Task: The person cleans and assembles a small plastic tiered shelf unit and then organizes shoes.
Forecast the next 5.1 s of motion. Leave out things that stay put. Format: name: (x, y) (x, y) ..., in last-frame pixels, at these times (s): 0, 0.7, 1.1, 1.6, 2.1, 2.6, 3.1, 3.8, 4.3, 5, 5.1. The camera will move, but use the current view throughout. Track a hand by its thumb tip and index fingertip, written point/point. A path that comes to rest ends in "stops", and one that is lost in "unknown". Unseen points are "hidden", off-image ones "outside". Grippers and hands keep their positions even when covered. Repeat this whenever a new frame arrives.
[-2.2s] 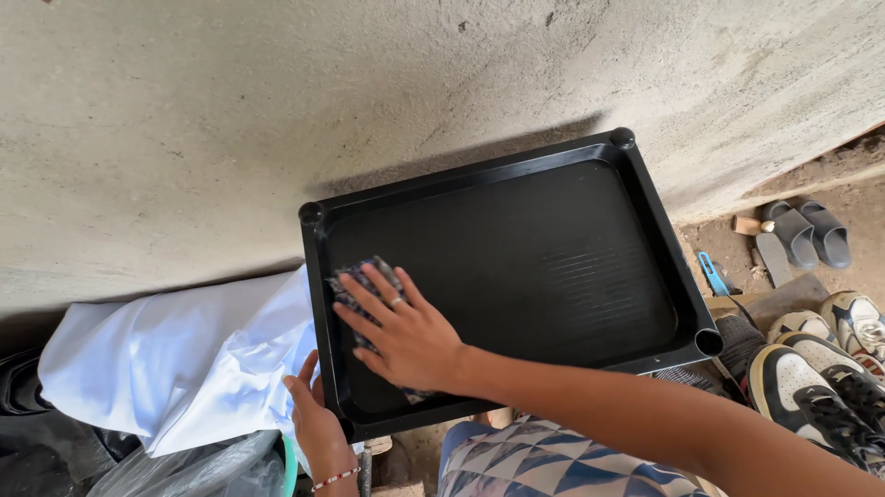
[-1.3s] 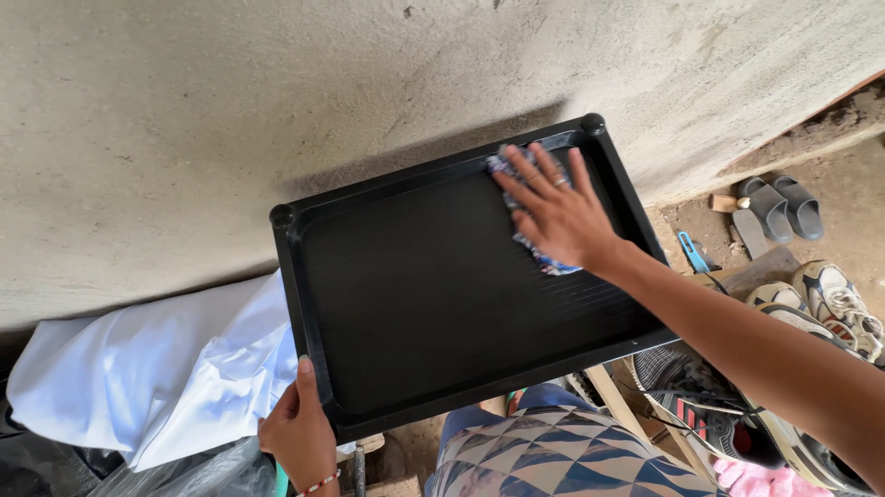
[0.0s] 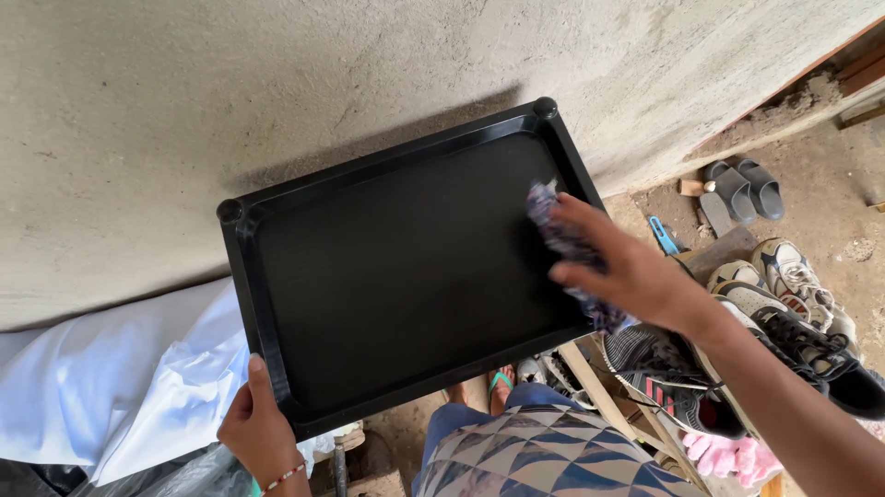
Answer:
blue patterned cleaning cloth: (570, 251) (421, 307) (294, 363) (469, 340) (315, 398) (273, 418) (316, 462) (504, 341) (456, 352) hidden hidden
left hand: (254, 360)/(282, 403) (236, 362)/(265, 374) (220, 367)/(263, 373) (223, 373)/(255, 361) (229, 369)/(258, 355) (238, 365)/(256, 347) (245, 355)/(265, 341) (282, 351)/(301, 346) (308, 341)/(322, 337) (312, 335)/(321, 340) (304, 335)/(319, 339)
right hand: (559, 275)/(557, 194) (398, 401)/(392, 335) (308, 418)/(267, 393) (529, 347)/(480, 318) (373, 394)/(342, 375) (310, 423)/(294, 411) (364, 456)/(334, 437) (450, 320)/(455, 301) (459, 319)/(450, 305) (394, 363)/(388, 345) (399, 365)/(390, 351)

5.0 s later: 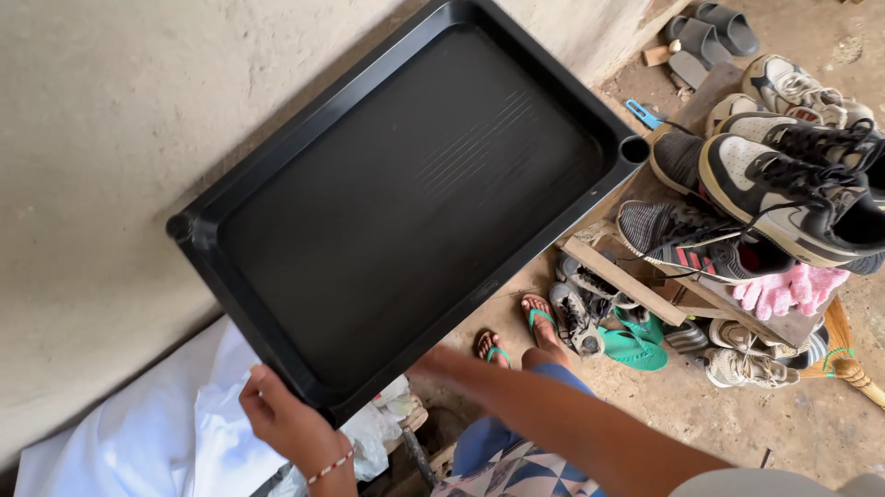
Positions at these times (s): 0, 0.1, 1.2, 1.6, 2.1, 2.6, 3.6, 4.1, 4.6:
left hand: (254, 376)/(273, 374) (246, 377)/(271, 373) (283, 380)/(246, 376) (274, 384)/(235, 386) (278, 380)/(241, 391) (280, 382)/(232, 392) (275, 375)/(234, 379) (337, 370)/(294, 374) (543, 387)/(509, 311)
right hand: (382, 360)/(374, 343) (390, 360)/(379, 347) (291, 376)/(281, 353) (296, 313)/(296, 298) (376, 230)/(369, 219) (454, 200)/(441, 189) (291, 353)/(302, 327) (414, 324)/(402, 323) (529, 354)/(527, 332)

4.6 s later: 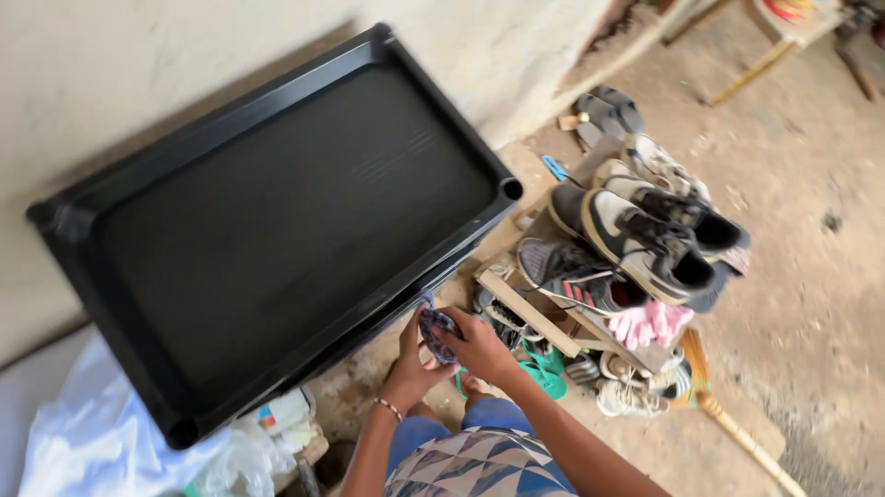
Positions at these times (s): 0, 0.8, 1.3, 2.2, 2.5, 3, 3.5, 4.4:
blue patterned cleaning cloth: (438, 333) (522, 319) (596, 325) (653, 353) (665, 339) stops
left hand: (456, 365)/(423, 307) (532, 329)/(528, 318) (596, 301)/(590, 315) (550, 365)/(535, 370) (552, 381)/(531, 379) (549, 381)/(535, 379) (532, 384)/(521, 383) (382, 427)/(356, 435)
right hand: (437, 333)/(436, 318) (553, 322)/(536, 315) (652, 336)/(634, 346) (673, 355)/(666, 356) (663, 367)/(656, 366) (666, 374)/(659, 369) (658, 394)/(650, 390) (579, 355)/(569, 351)

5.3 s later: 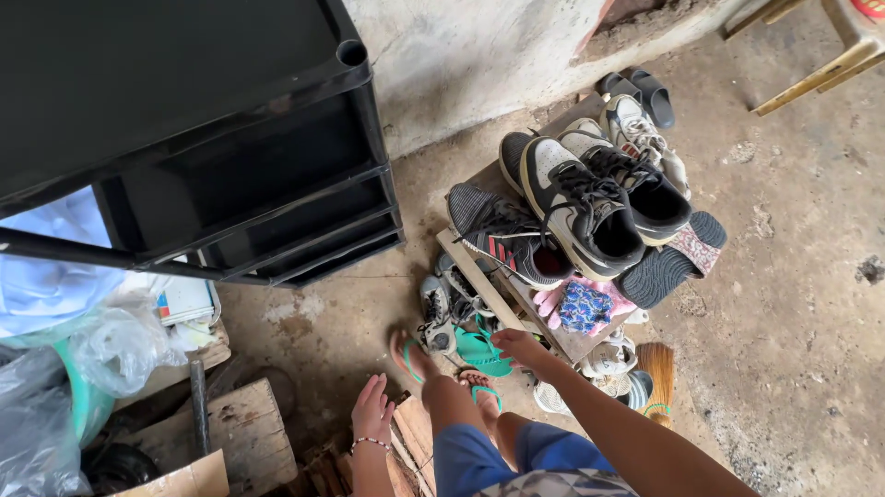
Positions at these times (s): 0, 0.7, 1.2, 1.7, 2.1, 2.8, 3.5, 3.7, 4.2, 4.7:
grey canvas high-top sneaker: (437, 315) (437, 315) (437, 315) (437, 315) (417, 335) (394, 355) (396, 349) (398, 354) (398, 354) (396, 342)
grey canvas high-top sneaker: (462, 290) (462, 290) (462, 290) (462, 290) (462, 290) (468, 297) (467, 299) (468, 297) (459, 317) (460, 318)
left hand: (384, 379)/(376, 376) (416, 408)/(414, 400) (457, 366)/(450, 362) unknown
right hand: (496, 343)/(491, 342) (499, 381)/(495, 370) (493, 336)/(502, 312) (485, 324)/(491, 300) (487, 335)/(482, 309) (498, 344)/(481, 325) (501, 340)/(478, 322) (497, 333)/(480, 324) (471, 350)/(474, 326) (485, 320)/(485, 322)

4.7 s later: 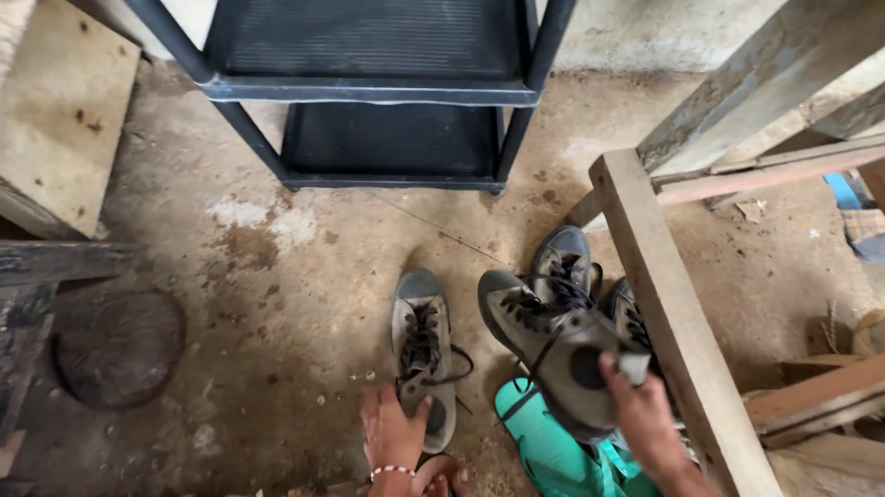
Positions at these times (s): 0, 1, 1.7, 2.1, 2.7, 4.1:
grey canvas high-top sneaker: (422, 356) (376, 322) (383, 380) (375, 385) (384, 378) (366, 359)
grey canvas high-top sneaker: (556, 353) (452, 319) (449, 340) stops
left hand: (431, 402)/(386, 387) (405, 372)/(393, 365) (383, 423)/(365, 411) (353, 405)/(356, 401) (265, 417)/(267, 402) (375, 427)/(370, 421)
right hand: (609, 372)/(602, 378) (503, 371)/(496, 347) (431, 415)/(413, 381) (409, 410)/(415, 407) (522, 332)/(529, 350) (364, 378)/(357, 388)

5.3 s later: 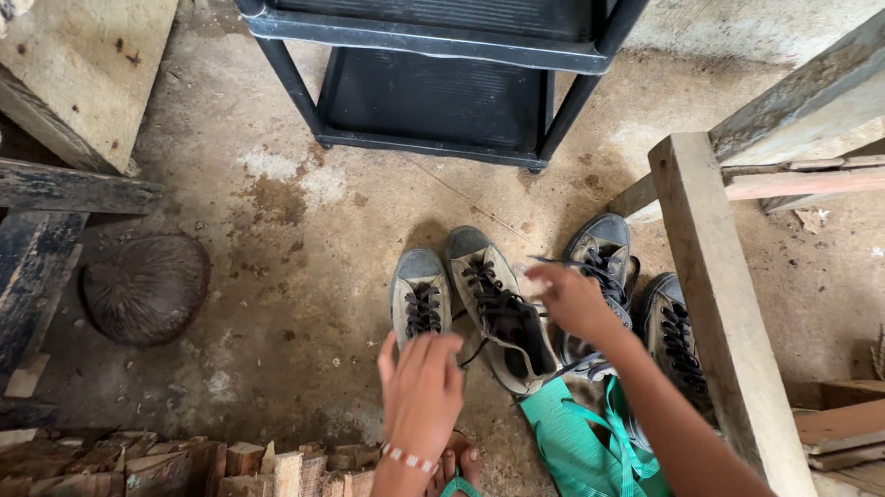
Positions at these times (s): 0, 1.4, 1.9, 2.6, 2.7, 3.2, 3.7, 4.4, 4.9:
grey canvas high-top sneaker: (420, 315) (420, 315) (420, 315) (420, 315) (420, 315) (420, 315) (424, 325) (373, 265) (432, 274)
grey canvas high-top sneaker: (501, 308) (499, 308) (487, 297) (489, 297) (487, 296) (495, 303) (511, 308) (558, 273) (504, 281)
left hand: (455, 372)/(461, 355) (503, 292)/(504, 269) (483, 356)/(476, 360) (496, 368)/(487, 358) (499, 371)/(493, 351) (468, 384)/(434, 359) (428, 347)/(398, 323) (398, 322)/(382, 282) (436, 330)/(426, 288)
right hand: (536, 299)/(526, 283) (540, 287)/(522, 274) (504, 324)/(495, 325) (510, 370)/(516, 370) (511, 373)/(513, 366) (491, 389)/(499, 324) (525, 322)/(535, 277) (548, 311)/(550, 255) (505, 316)/(504, 259)

